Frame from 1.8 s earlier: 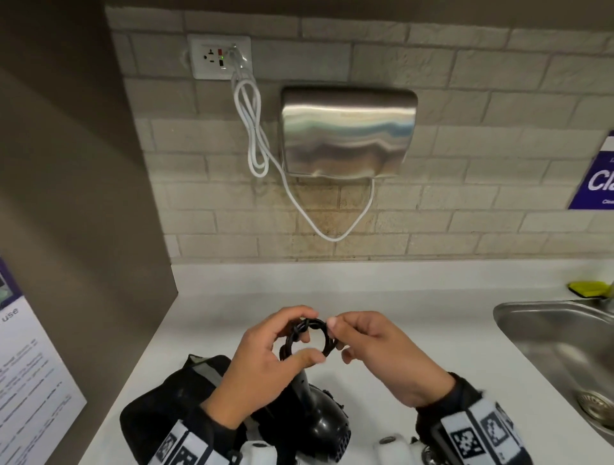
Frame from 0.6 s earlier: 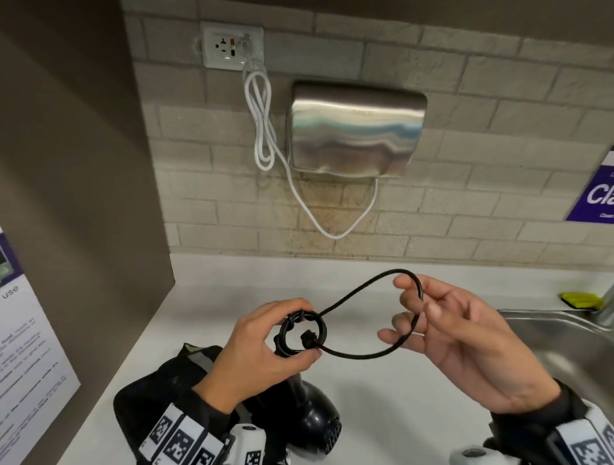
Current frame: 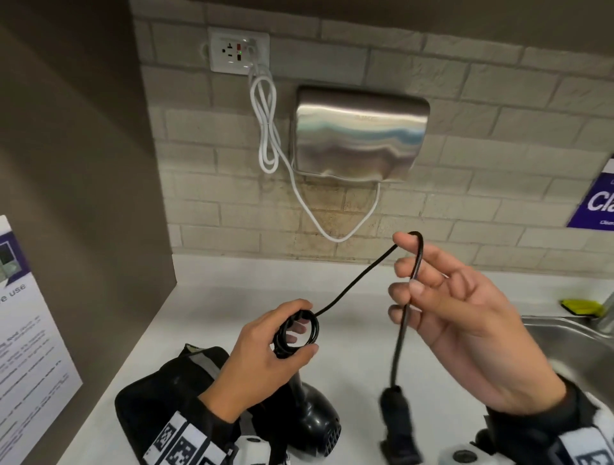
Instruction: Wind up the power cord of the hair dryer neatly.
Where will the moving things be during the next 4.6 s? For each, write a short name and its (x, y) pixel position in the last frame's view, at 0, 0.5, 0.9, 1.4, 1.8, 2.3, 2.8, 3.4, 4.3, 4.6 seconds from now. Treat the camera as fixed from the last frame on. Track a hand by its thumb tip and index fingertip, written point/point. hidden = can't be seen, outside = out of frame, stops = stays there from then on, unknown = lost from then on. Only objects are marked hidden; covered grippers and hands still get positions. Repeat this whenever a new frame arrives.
left hand: (314, 348)/(313, 308) (303, 326)/(303, 314) (310, 326)/(309, 319) (322, 336)/(319, 328) (319, 336)/(307, 326) (322, 337)/(306, 331) (313, 325)/(304, 310) (311, 320)/(314, 314) (312, 309)/(315, 295) (319, 327)/(322, 304)
right hand: (403, 292)/(396, 236) (440, 314)/(447, 303) (370, 339)/(376, 323) (322, 305)/(317, 310) (321, 301)/(317, 306) (318, 309)/(317, 310) (314, 343)/(305, 334) (315, 347)/(339, 329) (388, 325)/(371, 321) (423, 327)/(394, 296)

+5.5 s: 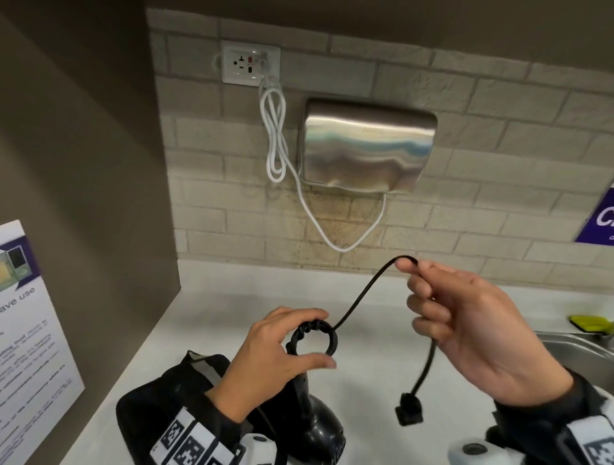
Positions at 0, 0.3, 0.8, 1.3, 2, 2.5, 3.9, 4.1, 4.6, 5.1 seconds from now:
black hair dryer with power cord: (301, 395) (304, 399) (305, 402) (307, 408) (311, 406) (309, 397) (312, 398) (314, 399) (313, 396) (308, 407)
left hand: (337, 370)/(331, 318) (329, 334)/(327, 323) (326, 345)/(324, 335) (324, 353)/(322, 338) (322, 333)/(318, 320) (314, 324)/(321, 319) (322, 325)/(324, 317) (329, 331)/(330, 316) (313, 329)/(317, 315) (326, 351)/(321, 332)
right hand: (421, 269)/(399, 266) (429, 292)/(417, 303) (361, 320)/(356, 310) (327, 345)/(316, 342) (318, 359)/(315, 365) (319, 360)/(329, 344) (407, 307)/(397, 296) (417, 284)/(399, 272) (406, 272)/(384, 259) (389, 277)/(381, 296)

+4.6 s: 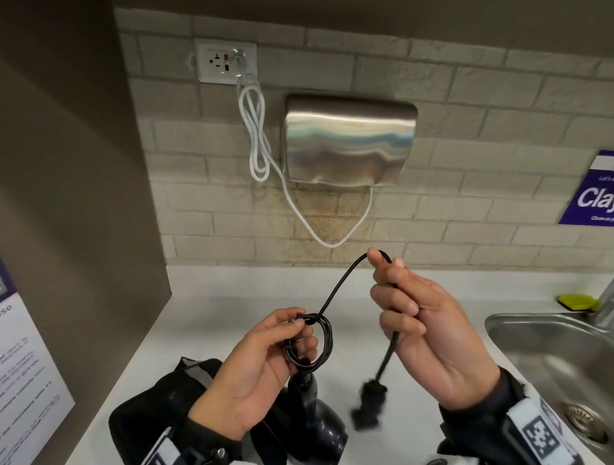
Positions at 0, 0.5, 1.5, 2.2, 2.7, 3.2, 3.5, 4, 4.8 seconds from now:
black hair dryer with power cord: (305, 395) (300, 406) (307, 410) (303, 404) (301, 403) (304, 404) (309, 405) (310, 406) (315, 408)
left hand: (303, 328)/(307, 313) (318, 349)/(311, 330) (314, 351)/(310, 341) (314, 335)/(310, 330) (313, 331)/(316, 331) (307, 322)/(308, 320) (317, 328)/(316, 326) (325, 329)/(322, 330) (330, 332)/(324, 333)
right hand: (391, 265)/(369, 253) (375, 271)/(368, 290) (323, 344)/(317, 349) (314, 366)/(309, 362) (320, 363)/(323, 344) (322, 356)/(322, 357) (347, 343)/(342, 370) (364, 324)/(365, 362) (332, 404)/(344, 402)

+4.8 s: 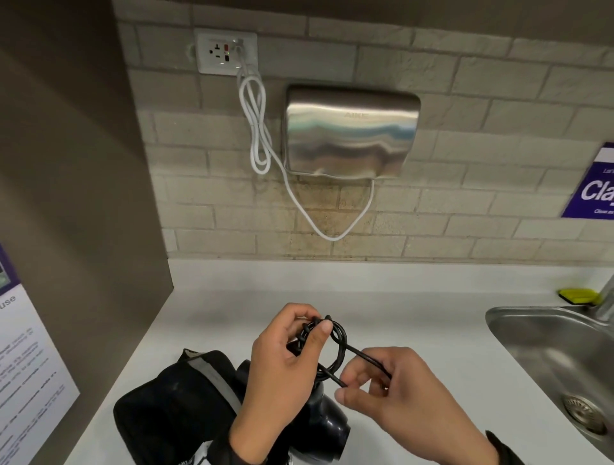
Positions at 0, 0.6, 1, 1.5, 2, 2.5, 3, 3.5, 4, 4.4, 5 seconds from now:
left hand: (331, 323)/(325, 324) (307, 314)/(313, 315) (336, 355)/(328, 313) (345, 355)/(329, 331) (341, 363)/(336, 334) (328, 341)/(326, 323) (320, 323)/(314, 310) (311, 313)/(314, 312) (325, 321)/(324, 320) (320, 319)/(317, 321) (319, 320)/(325, 322)
right hand: (333, 393)/(345, 391) (406, 355)/(409, 353) (432, 308)/(412, 330) (384, 337)/(380, 312) (356, 321)/(349, 326) (337, 335)/(332, 339) (317, 355)/(316, 347) (319, 356)/(320, 349) (349, 313)/(348, 351) (358, 336)/(354, 330) (380, 293)/(360, 293)

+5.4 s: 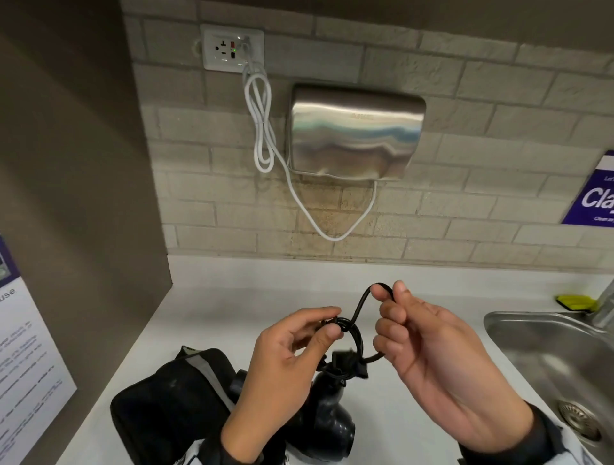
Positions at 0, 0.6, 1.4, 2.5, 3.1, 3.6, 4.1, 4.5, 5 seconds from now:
left hand: (338, 330)/(342, 311) (349, 346)/(336, 317) (329, 340)/(328, 323) (327, 330)/(325, 323) (320, 320)/(317, 314) (328, 324)/(330, 325) (329, 328)/(333, 324) (337, 333)/(337, 323) (355, 356)/(352, 328)
right hand: (396, 280)/(369, 287) (393, 300)/(376, 316) (357, 331)/(347, 326) (329, 369)/(334, 350) (333, 347)/(326, 358) (353, 368)/(357, 357) (382, 329)/(360, 328) (401, 310)/(371, 312) (394, 306)/(390, 332)

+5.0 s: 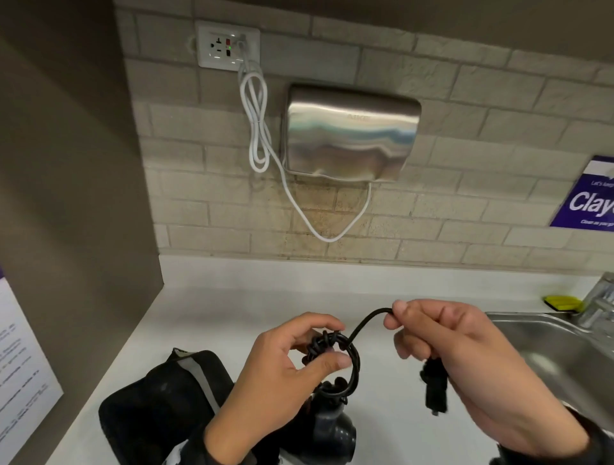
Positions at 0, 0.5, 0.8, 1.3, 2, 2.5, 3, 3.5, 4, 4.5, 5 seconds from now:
black hair dryer with power cord: (325, 401) (324, 403) (328, 405) (323, 401) (323, 405) (318, 405) (323, 408) (332, 407) (327, 408) (327, 414) (326, 416)
left hand: (351, 358)/(348, 330) (346, 358)/(332, 336) (351, 361)/(341, 337) (329, 346)/(329, 330) (338, 355)/(331, 345) (334, 344)/(325, 332) (338, 348)/(328, 332) (338, 354)/(328, 339) (338, 364)/(322, 354) (349, 390)/(341, 358) (348, 388)/(338, 359)
right hand: (391, 308)/(386, 335) (393, 324)/(383, 331) (369, 323)/(369, 326) (371, 301)/(363, 309) (335, 346)/(325, 346) (314, 407)/(321, 371) (328, 408)/(334, 376) (387, 378)/(361, 358) (414, 353)/(378, 341) (439, 311)/(408, 313) (363, 344)/(344, 334)

